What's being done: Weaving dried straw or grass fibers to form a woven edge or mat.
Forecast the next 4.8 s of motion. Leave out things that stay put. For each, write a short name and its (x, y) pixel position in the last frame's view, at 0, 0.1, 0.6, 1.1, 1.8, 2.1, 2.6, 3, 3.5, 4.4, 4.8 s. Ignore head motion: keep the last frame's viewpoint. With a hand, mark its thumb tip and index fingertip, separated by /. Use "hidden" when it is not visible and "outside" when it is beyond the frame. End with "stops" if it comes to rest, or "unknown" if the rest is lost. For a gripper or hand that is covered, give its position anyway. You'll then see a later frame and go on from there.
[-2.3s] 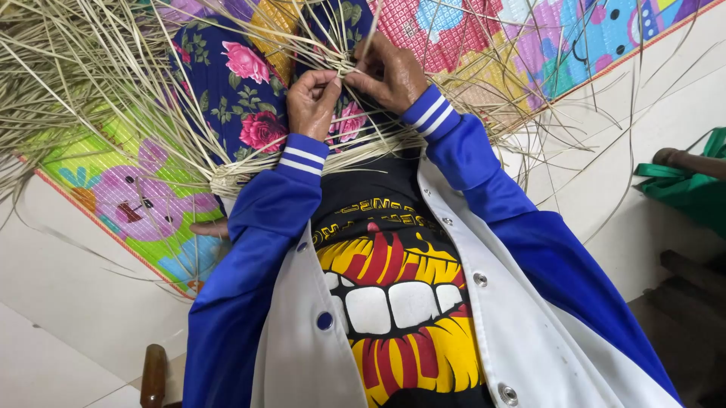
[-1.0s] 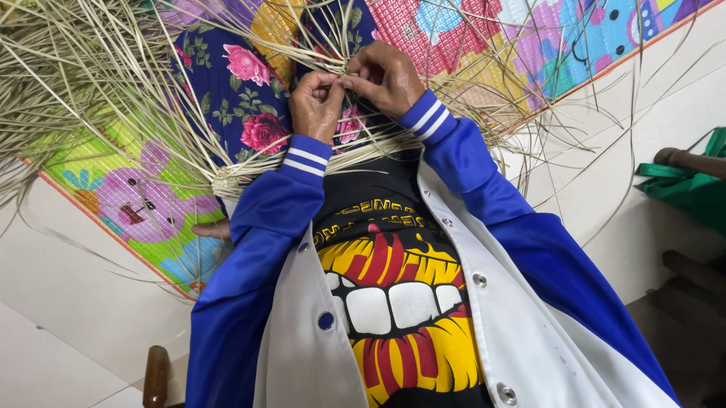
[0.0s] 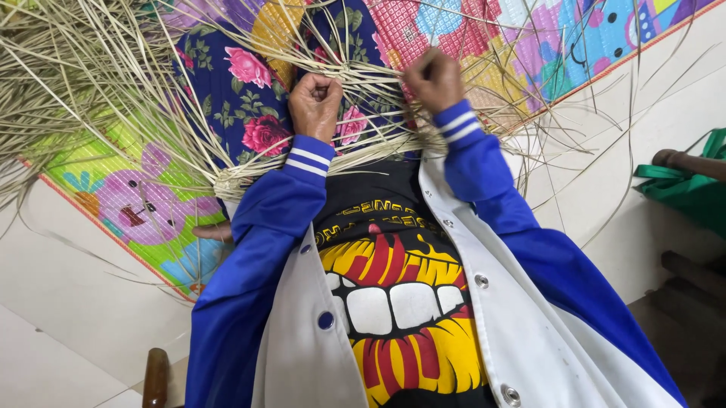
right hand: (411, 69)/(415, 69) (471, 75)/(474, 77) (462, 60)/(461, 54) (332, 82)/(334, 77) (359, 105)/(365, 107) (552, 106)/(562, 103) (409, 75)/(413, 73) (349, 86)/(354, 85) (348, 87)/(346, 79) (345, 82)/(353, 78) (346, 85)/(355, 79)

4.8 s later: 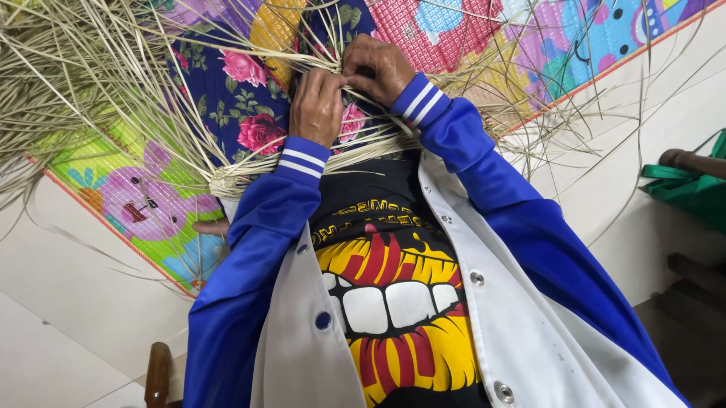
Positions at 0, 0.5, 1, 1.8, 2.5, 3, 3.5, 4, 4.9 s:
left hand: (334, 90)/(342, 83) (296, 60)/(293, 63) (246, 101)/(268, 104) (326, 84)/(327, 89) (327, 94)/(323, 90) (326, 81)/(325, 82) (327, 79)/(327, 87) (325, 77)/(331, 85) (330, 86)/(329, 90)

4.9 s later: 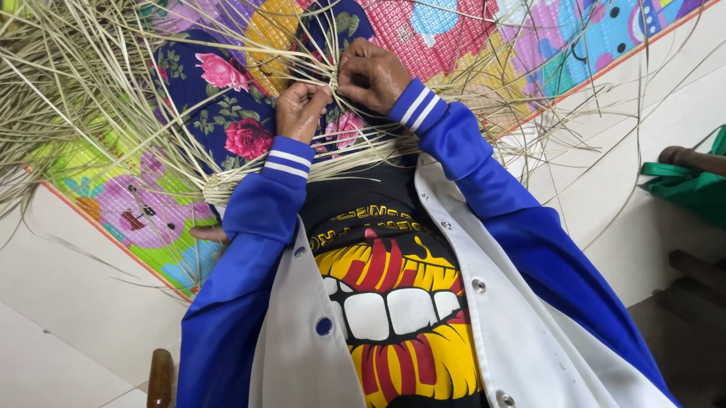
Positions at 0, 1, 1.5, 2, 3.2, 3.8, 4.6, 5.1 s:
left hand: (327, 90)/(327, 94) (331, 95)/(326, 90) (333, 98)/(326, 94) (338, 96)/(332, 94) (338, 90)/(332, 83) (339, 93)/(332, 87) (344, 92)/(339, 85) (342, 88)/(329, 85)
right hand: (341, 87)/(347, 88) (349, 81)/(344, 73) (343, 80)/(344, 84) (341, 76)/(343, 79) (337, 79)/(333, 72) stops

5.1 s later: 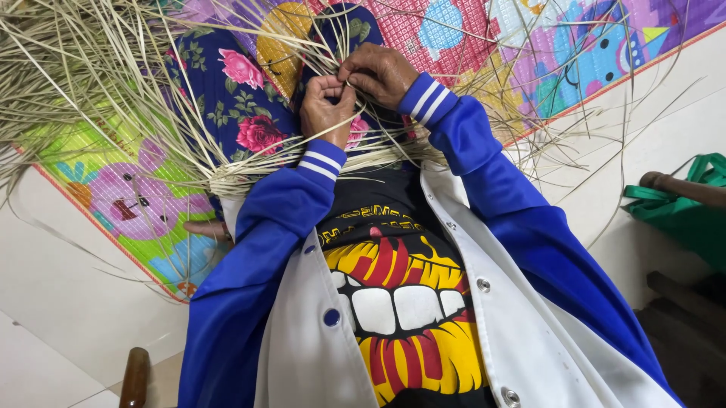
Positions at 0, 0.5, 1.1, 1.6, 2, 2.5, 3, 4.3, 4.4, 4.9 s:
small woven straw piece with long loose strands: (344, 77) (349, 75) (347, 72) (350, 71) (349, 73) (348, 75) (348, 73) (375, 57) (369, 66) (350, 76)
left hand: (351, 91)/(339, 86) (350, 88)/(344, 85) (348, 85)/(344, 84) (352, 90)/(346, 82) (334, 81)/(342, 79) (345, 91)/(343, 82) (342, 89)/(341, 81) (141, 24)/outside (308, 72)/(298, 33) (344, 87)/(341, 77)
right hand: (349, 79)/(345, 77) (360, 90)/(365, 81) (410, 130)/(419, 121) (518, 127)/(500, 118) (357, 80)/(366, 76) (348, 86)/(356, 74) (348, 82)/(361, 51) (378, 63)/(374, 74) (370, 69)/(368, 83) (354, 84)/(356, 92)

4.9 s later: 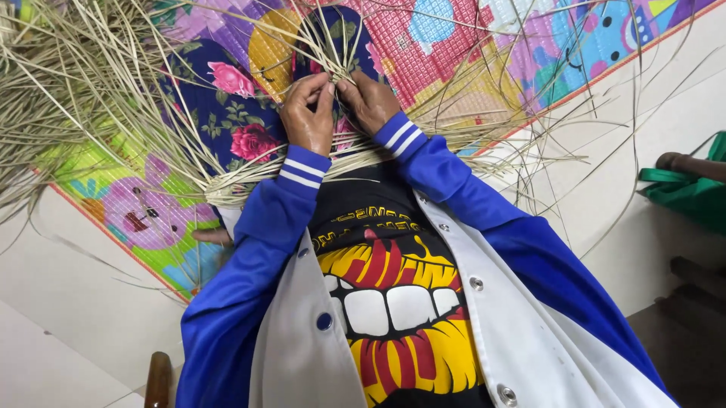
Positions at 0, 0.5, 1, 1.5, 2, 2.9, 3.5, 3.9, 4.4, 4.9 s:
small woven straw piece with long loose strands: (338, 77) (342, 82) (346, 85) (341, 85) (344, 86) (348, 88) (347, 90) (342, 88) (334, 85) (344, 86)
left hand: (332, 88)/(328, 78) (334, 88)/(331, 88) (341, 92)/(340, 90) (332, 94)/(329, 81) (325, 89)/(325, 78) (343, 93)/(329, 97) (337, 98)/(333, 96) (342, 98)/(337, 100) (336, 102)/(333, 102) (339, 95)/(339, 90)
right hand: (341, 84)/(345, 93) (339, 94)/(352, 94) (353, 93)/(358, 86) (352, 92)/(356, 88) (354, 93)/(360, 93) (357, 96)/(363, 96) (350, 97)/(363, 101) (350, 86)/(355, 79) (334, 91)/(333, 85) (354, 111)/(362, 114)

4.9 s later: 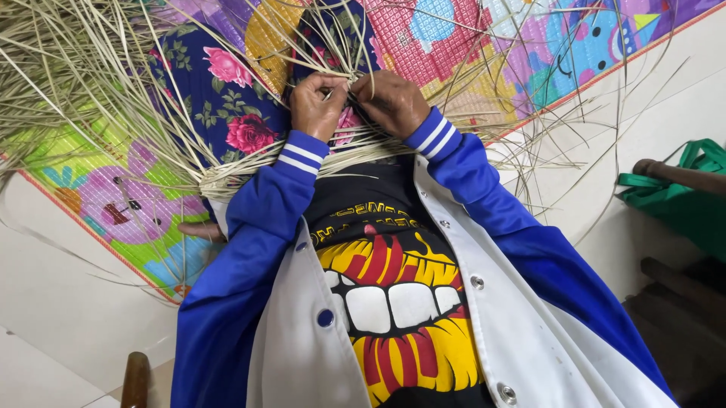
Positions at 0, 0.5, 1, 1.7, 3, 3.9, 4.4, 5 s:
right hand: (360, 105)/(369, 108) (353, 78)/(356, 71) (361, 99)/(362, 98) (366, 93)/(370, 90) (357, 97)/(361, 96) (360, 98)/(364, 104) (360, 94)/(365, 97) (366, 92)/(365, 92)

